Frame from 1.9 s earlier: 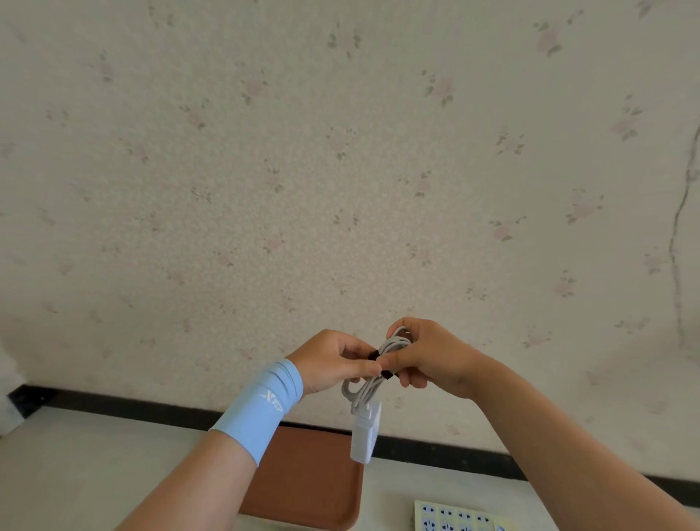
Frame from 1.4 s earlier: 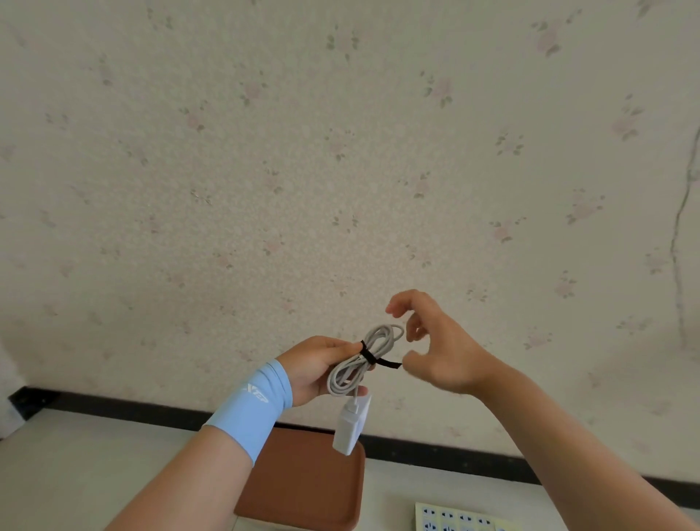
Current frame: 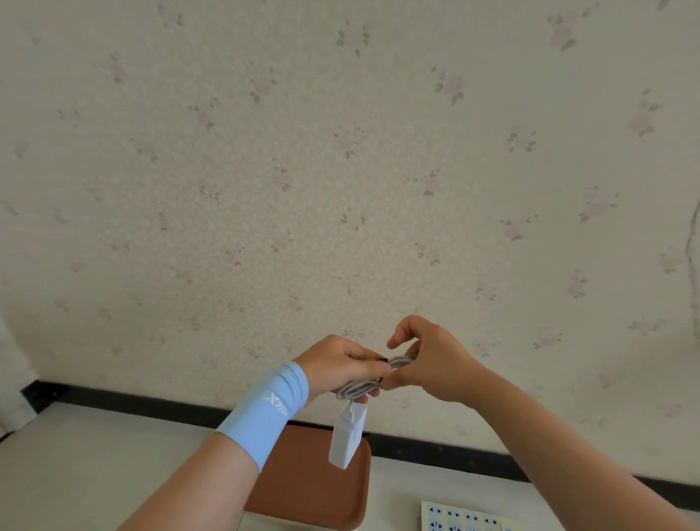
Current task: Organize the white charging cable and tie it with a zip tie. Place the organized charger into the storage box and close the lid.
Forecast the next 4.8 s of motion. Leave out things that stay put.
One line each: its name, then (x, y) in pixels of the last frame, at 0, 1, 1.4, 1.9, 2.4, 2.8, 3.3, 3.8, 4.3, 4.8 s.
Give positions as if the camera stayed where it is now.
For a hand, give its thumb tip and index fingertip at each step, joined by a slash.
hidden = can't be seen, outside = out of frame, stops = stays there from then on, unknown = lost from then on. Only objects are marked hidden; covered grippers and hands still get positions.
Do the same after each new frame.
white 120W charger with coiled cable: (354, 407) (352, 365) (337, 373) (324, 484) outside outside outside stops
brown plastic lid: (310, 477) (310, 477) (310, 477) (310, 477) (310, 477) (310, 477) (310, 477) (306, 468) (305, 467) (305, 442)
left hand: (389, 367)/(391, 367) (348, 332)/(344, 313) (314, 359)/(300, 349) (293, 477)/(293, 465) outside outside (313, 505)/(320, 496) (314, 518)/(322, 490) (316, 505)/(326, 474) (294, 454)/(312, 437)
right hand: (379, 383)/(392, 346) (339, 412)/(346, 351) (346, 406)/(346, 391) (323, 503)/(341, 470) outside outside/(319, 526) (354, 513)/(341, 494) (345, 512)/(334, 484) (349, 511)/(337, 482) (353, 465)/(340, 449)

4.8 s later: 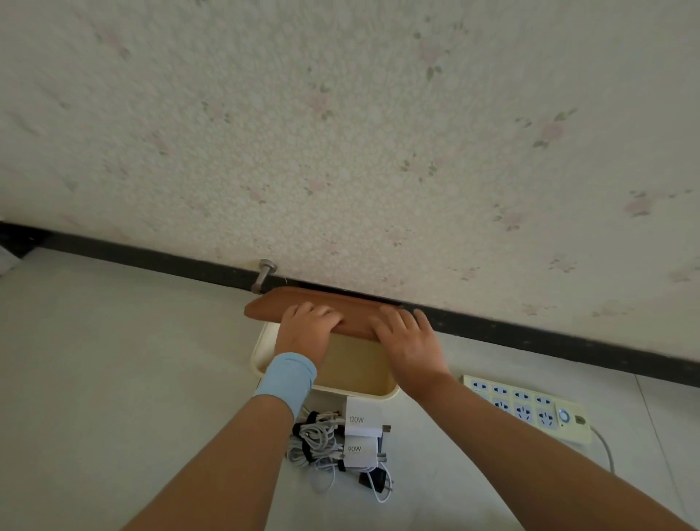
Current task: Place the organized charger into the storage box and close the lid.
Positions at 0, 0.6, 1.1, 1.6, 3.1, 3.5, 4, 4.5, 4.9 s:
white 120W charger with coiled cable: (354, 417) (354, 417) (354, 417) (354, 417) (333, 400) (336, 348) (332, 363) stops
brown plastic lid: (334, 313) (421, 295) (509, 331) (501, 336) stops
left hand: (320, 326)/(342, 307) (369, 278)/(383, 274) (452, 323)/(460, 283) (422, 342)/(421, 295) (316, 400)/(316, 394) (308, 359)/(322, 340) (309, 367)/(322, 353) (322, 388)/(324, 393) (321, 454)/(328, 425)
right hand: (397, 343)/(379, 323) (472, 302)/(455, 276) (515, 326)/(495, 291) (452, 330)/(447, 309) (351, 417)/(360, 405) (357, 358)/(357, 344) (364, 379)/(354, 359) (346, 406)/(341, 407) (363, 465)/(350, 422)

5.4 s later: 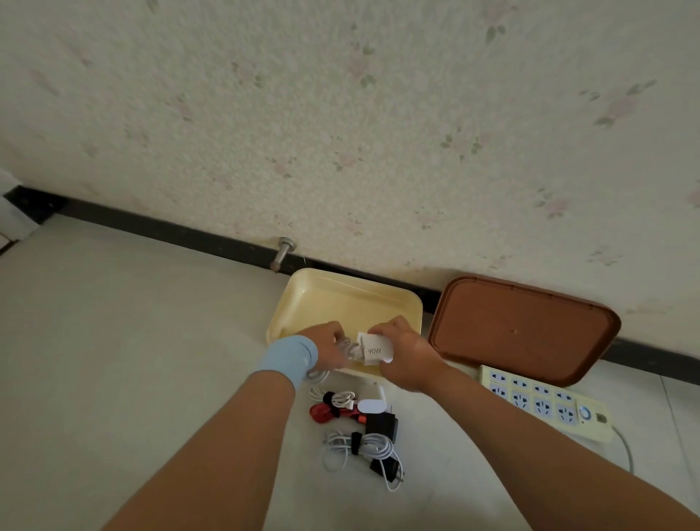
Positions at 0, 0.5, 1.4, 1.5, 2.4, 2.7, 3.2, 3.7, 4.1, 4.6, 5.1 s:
white 120W charger with coiled cable: (349, 349) (349, 349) (362, 349) (367, 347) (355, 357) stops
white 90W charger with coiled cable: (360, 349) (338, 321) (341, 333) (343, 334) (335, 340) stops
small rounded white charger with cable: (352, 401) (352, 401) (352, 401) (352, 401) (350, 398) (352, 399) (334, 350) (340, 311) (334, 317) (335, 319) (329, 325)
left hand: (341, 359)/(342, 343) (309, 321)/(321, 301) (338, 335)/(341, 332) (349, 351)/(351, 322) (342, 413)/(347, 401) (338, 413)/(341, 405) (329, 335)/(328, 348) (319, 309)/(336, 298) (332, 339)/(330, 315) (339, 339)/(333, 312) (348, 430)/(346, 397)
right hand: (380, 366)/(371, 333) (353, 332)/(349, 304) (375, 367)/(378, 341) (375, 367)/(379, 342) (381, 399)/(373, 396) (389, 399)/(388, 412) (341, 373)/(351, 359) (354, 321)/(353, 298) (349, 334)/(347, 305) (350, 340)/(342, 308) (364, 476)/(364, 418)

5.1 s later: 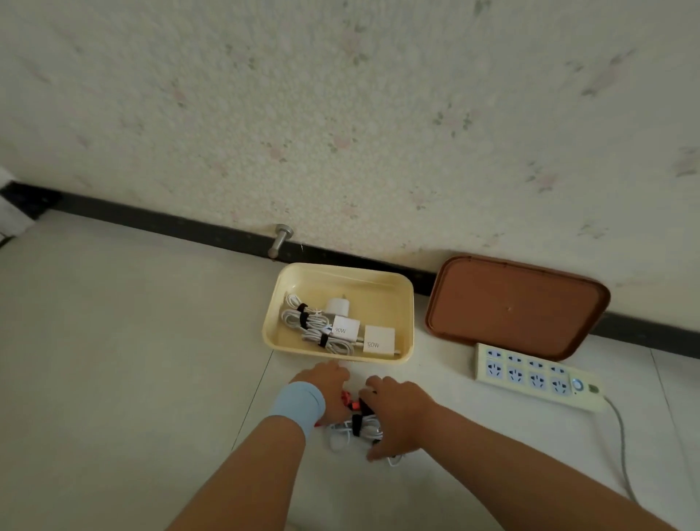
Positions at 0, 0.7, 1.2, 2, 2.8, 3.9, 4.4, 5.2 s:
bunch of black chargers with red and white cables: (359, 420) (358, 414) (361, 301) (356, 295) (368, 293) (368, 293) hidden hidden
brown plastic lid: (514, 307) (514, 307) (514, 307) (514, 307) (511, 304) (376, 265) (348, 306) (342, 314)
left hand: (349, 408)/(347, 377) (344, 420)/(345, 398) (350, 309)/(352, 286) (343, 311)/(342, 286) (463, 285)/(462, 250) (348, 254)/(356, 253) (305, 339)/(314, 309) (291, 328)/(279, 303)
right hand: (366, 450)/(365, 397) (377, 444)/(358, 397) (384, 332)/(370, 291) (382, 310)/(371, 290) (517, 279)/(507, 253) (410, 276)/(397, 264) (346, 352)/(329, 322) (369, 326)/(378, 297)

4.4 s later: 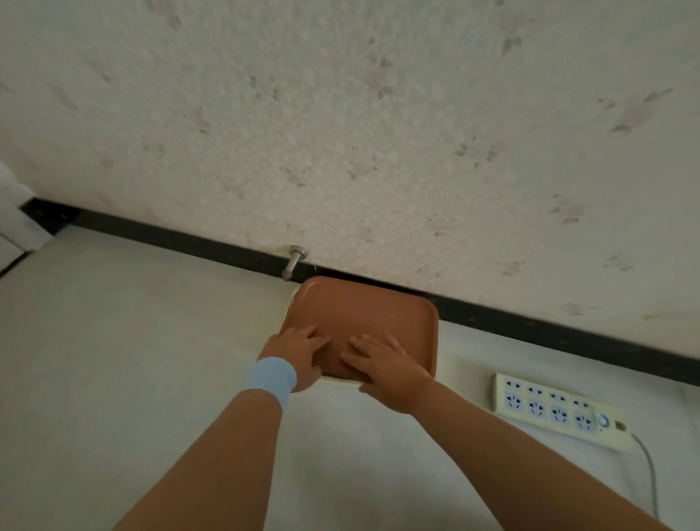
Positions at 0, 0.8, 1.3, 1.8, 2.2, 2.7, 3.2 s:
brown plastic lid: (361, 330) (355, 337) (355, 336) (363, 356) stops
left hand: (318, 366)/(328, 333) (304, 352)/(292, 326) (337, 347)/(321, 314) (354, 373)/(337, 322) (355, 383)/(369, 301) (361, 372)/(316, 307) (369, 398)/(318, 342)
right hand: (360, 380)/(343, 348) (383, 352)/(393, 322) (382, 353)/(395, 325) (388, 373)/(400, 339) (390, 377)/(408, 309) (389, 373)/(427, 311) (383, 414)/(427, 349)

